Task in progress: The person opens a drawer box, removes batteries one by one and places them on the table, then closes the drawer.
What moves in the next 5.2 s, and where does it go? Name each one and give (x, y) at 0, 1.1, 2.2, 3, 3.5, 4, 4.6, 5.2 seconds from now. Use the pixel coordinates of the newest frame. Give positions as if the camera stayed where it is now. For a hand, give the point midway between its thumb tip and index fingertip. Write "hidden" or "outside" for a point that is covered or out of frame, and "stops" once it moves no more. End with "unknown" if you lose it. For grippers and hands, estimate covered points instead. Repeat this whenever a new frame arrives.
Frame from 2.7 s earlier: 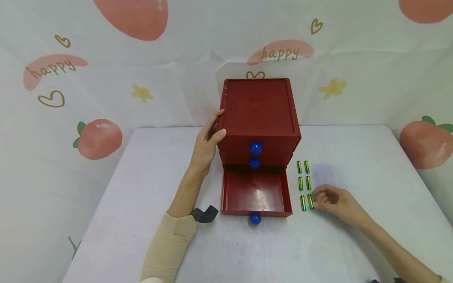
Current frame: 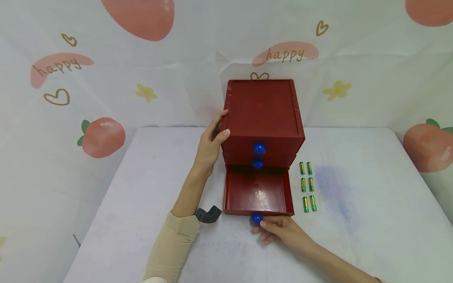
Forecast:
red drawer with blue knob: (258, 195) (258, 191) (257, 185) (257, 178) (257, 175) (257, 171) stops
right hand: (257, 227) (253, 219) (252, 204) (252, 193) (253, 186) (253, 182) stops

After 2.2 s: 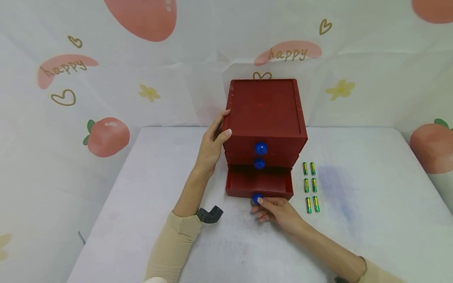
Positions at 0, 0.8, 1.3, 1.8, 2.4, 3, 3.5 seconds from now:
red drawer with blue knob: (259, 185) (260, 178) (260, 175) (260, 171) stops
right hand: (254, 204) (254, 193) (255, 187) (255, 182) stops

